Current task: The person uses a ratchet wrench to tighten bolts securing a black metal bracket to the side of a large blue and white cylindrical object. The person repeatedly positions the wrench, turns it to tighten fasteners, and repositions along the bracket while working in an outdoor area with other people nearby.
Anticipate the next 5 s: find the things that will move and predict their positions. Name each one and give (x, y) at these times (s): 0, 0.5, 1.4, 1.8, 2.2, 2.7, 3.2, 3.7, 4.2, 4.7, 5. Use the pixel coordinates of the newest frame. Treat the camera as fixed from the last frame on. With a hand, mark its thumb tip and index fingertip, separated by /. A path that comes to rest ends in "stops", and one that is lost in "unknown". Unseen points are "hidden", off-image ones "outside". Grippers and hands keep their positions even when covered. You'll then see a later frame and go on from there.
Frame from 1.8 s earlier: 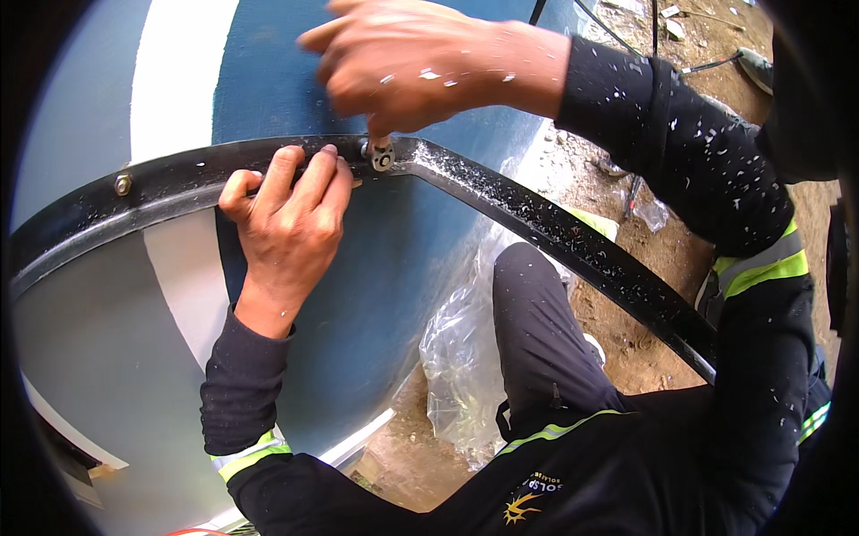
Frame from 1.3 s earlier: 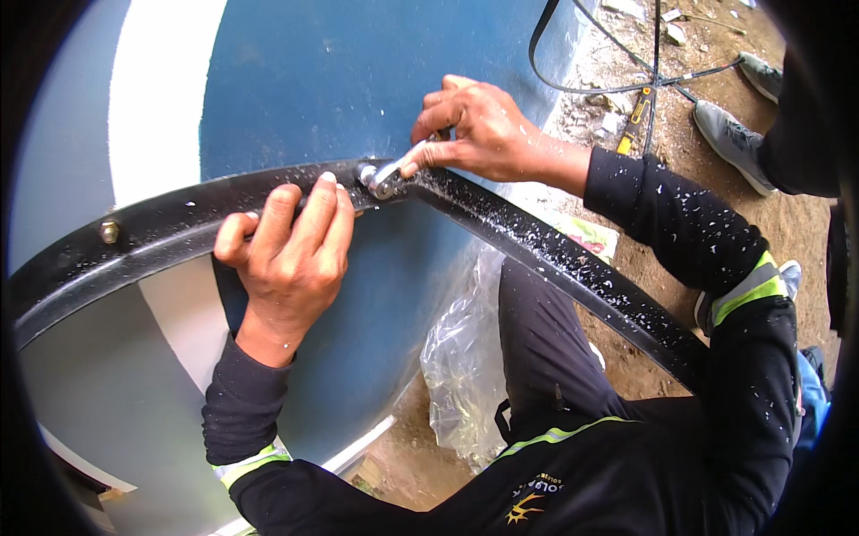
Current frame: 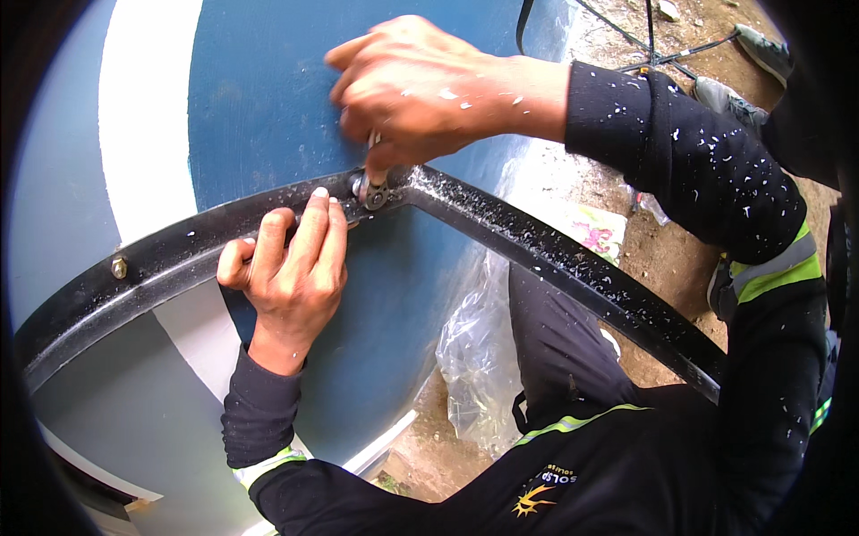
silver ratchet wrench: (373, 177) (387, 171) (490, 123) (442, 172) (432, 171) (605, 91) (209, 196) (161, 210) (147, 208) (127, 276) (130, 226)
left hand: (318, 218)/(328, 210) (321, 213)/(328, 205) (331, 211)/(334, 217) (410, 264)/(412, 260) (395, 244)/(397, 203) (404, 208)/(384, 163) (327, 268)/(300, 273) (200, 242)/(155, 266) (185, 244)/(144, 265) (181, 247)/(144, 288) (187, 240)/(130, 263)
right hand: (393, 170)/(386, 129) (392, 183)/(410, 146) (491, 131)/(491, 126) (454, 173)/(456, 139) (443, 177)/(440, 140) (601, 102)/(621, 99) (229, 207)/(235, 132) (155, 196)/(137, 166) (142, 198)/(123, 171) (104, 265)/(80, 257) (119, 204)/(95, 171)

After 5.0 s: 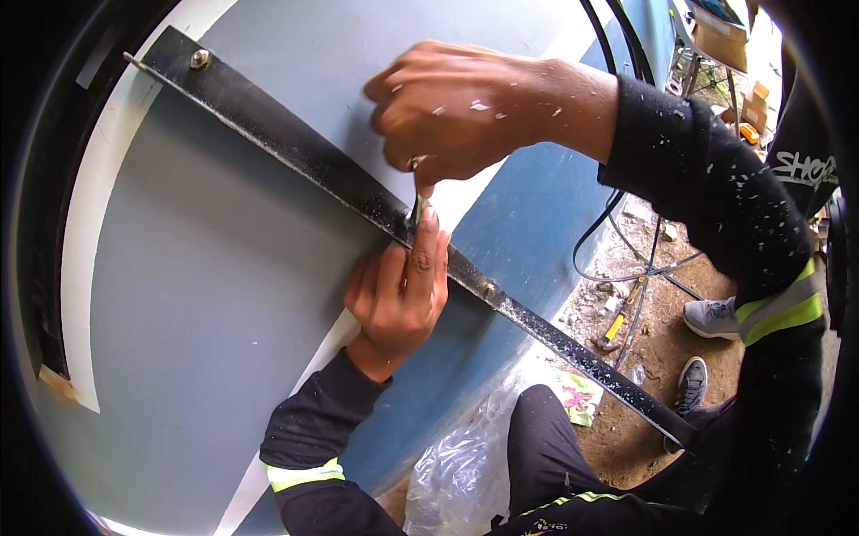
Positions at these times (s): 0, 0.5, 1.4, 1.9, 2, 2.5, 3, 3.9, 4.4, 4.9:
silver ratchet wrench: (417, 196) (426, 195) (434, 188) (453, 181) (465, 201) (448, 186) (428, 190) (399, 197) (419, 191) (418, 194)
left hand: (434, 235)/(428, 210) (431, 228)/(419, 207) (444, 225)/(421, 201) (446, 230)/(430, 194) (446, 234)/(439, 197) (463, 232)/(444, 204) (491, 218)/(468, 182) (414, 225)/(405, 207) (412, 222)/(405, 201) (434, 221)/(412, 217)
right hand: (430, 181)/(433, 153) (439, 194)/(445, 169) (434, 187)/(434, 162) (459, 188)/(472, 158) (462, 205)/(480, 185) (465, 162)/(477, 136) (519, 155)/(508, 134) (412, 210)/(433, 189) (427, 206)/(445, 180) (427, 202)/(428, 164)

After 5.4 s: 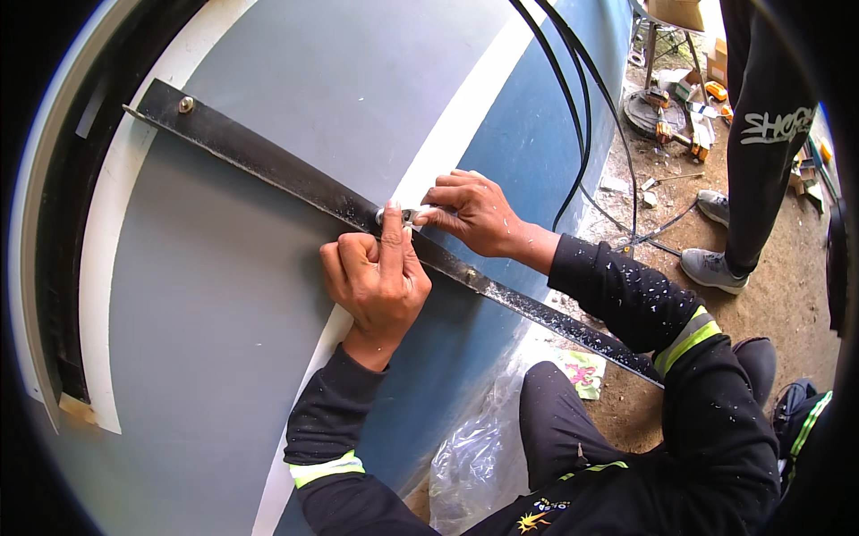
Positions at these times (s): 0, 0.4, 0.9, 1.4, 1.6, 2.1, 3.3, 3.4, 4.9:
silver ratchet wrench: (419, 214) (379, 198) (409, 217) (396, 193) (421, 204) (383, 199) (423, 195) (427, 206) (411, 184)
right hand: (415, 225)/(429, 211) (390, 197)/(372, 163) (413, 227)/(443, 210) (412, 190)/(396, 154) (412, 214)/(424, 185) (374, 159)/(373, 149) (433, 186)/(428, 170) (441, 210)/(436, 192) (417, 160)/(414, 153)

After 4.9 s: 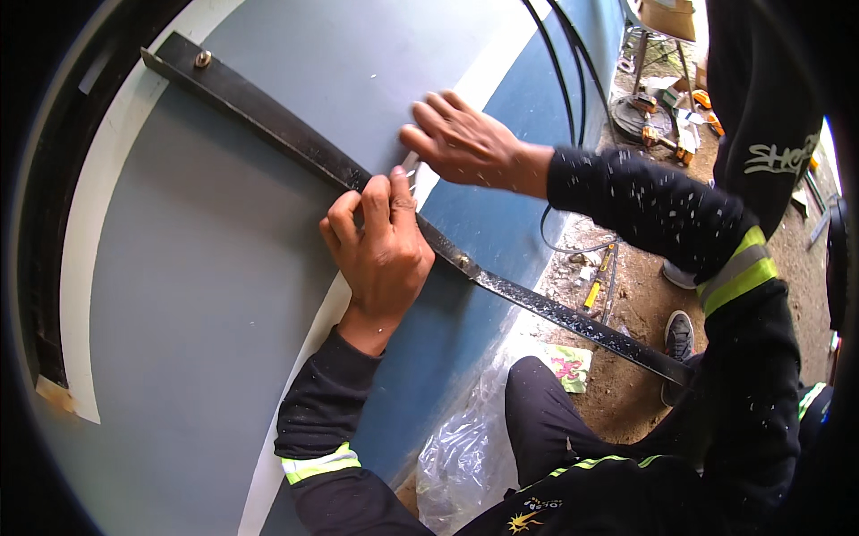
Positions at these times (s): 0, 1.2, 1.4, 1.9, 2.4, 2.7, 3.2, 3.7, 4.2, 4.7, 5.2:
silver ratchet wrench: (411, 167) (413, 197) (412, 194) (415, 160) (439, 165) (423, 156) (441, 184) (397, 174) (356, 167) (358, 162) (360, 157)
left hand: (396, 203)/(395, 174) (339, 222)/(340, 198) (346, 224)/(345, 198) (413, 195)/(403, 181) (419, 196)/(411, 179) (421, 192)/(407, 175) (409, 211)/(411, 180) (388, 188)/(376, 180) (411, 187)/(374, 168) (389, 187)/(362, 159) (387, 91)/(375, 94)
right hand: (417, 144)/(416, 136) (435, 204)/(431, 189) (434, 198)/(431, 182) (423, 132)/(412, 127) (452, 157)/(436, 141) (416, 119)/(406, 119) (452, 192)/(444, 179) (377, 144)/(375, 138) (370, 145)/(373, 142) (374, 130)/(374, 130) (349, 137)/(354, 130)

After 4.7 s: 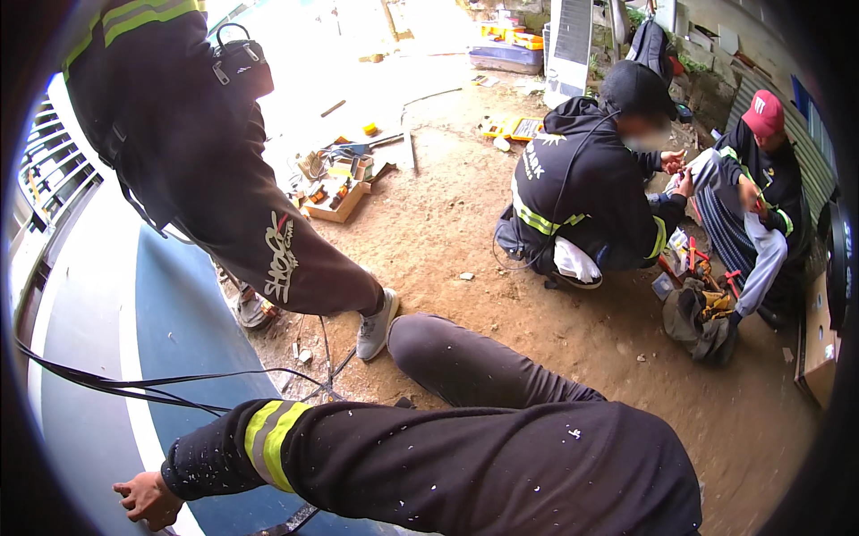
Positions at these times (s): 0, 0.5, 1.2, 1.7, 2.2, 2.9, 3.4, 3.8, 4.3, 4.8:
silver ratchet wrench: outside outside outside outside (183, 527) (186, 522) (180, 529) (190, 527) (201, 525) (181, 535)
left hand: outside (139, 492)/(139, 498) outside outside/(175, 535) outside outside/(183, 534) outside outside/(175, 534) outside/(186, 534) outside
right hand: (161, 519)/(162, 519) (159, 535)/(156, 529) (161, 530)/(156, 521) (183, 528)/(161, 514) (164, 517)/(155, 516) (187, 510)/(176, 507) (162, 522)/(153, 519) (151, 515)/(143, 514) (200, 512)/(184, 510) (161, 527)/(159, 527)

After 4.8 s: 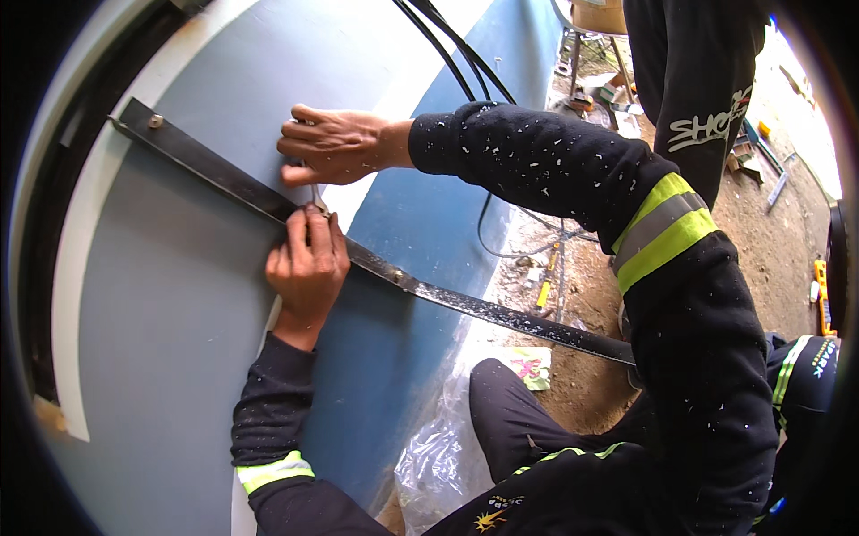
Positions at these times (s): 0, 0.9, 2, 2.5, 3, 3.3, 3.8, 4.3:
silver ratchet wrench: (315, 196) (345, 205) (345, 205) (329, 201) (350, 209) (340, 190) (328, 198) (351, 208)
left hand: (328, 214)/(312, 201) (326, 227)/(323, 204) (322, 228)/(322, 204) (331, 225)/(314, 209) (331, 239)/(329, 211) (336, 221)/(324, 206) (327, 224)/(315, 210) (319, 237)/(322, 212)
right hand: (303, 170)/(303, 169) (359, 191)/(347, 177) (360, 196)/(347, 182) (323, 172)/(317, 167) (363, 202)/(357, 190) (340, 175)/(333, 163) (319, 170)/(318, 162) (358, 193)/(355, 182)

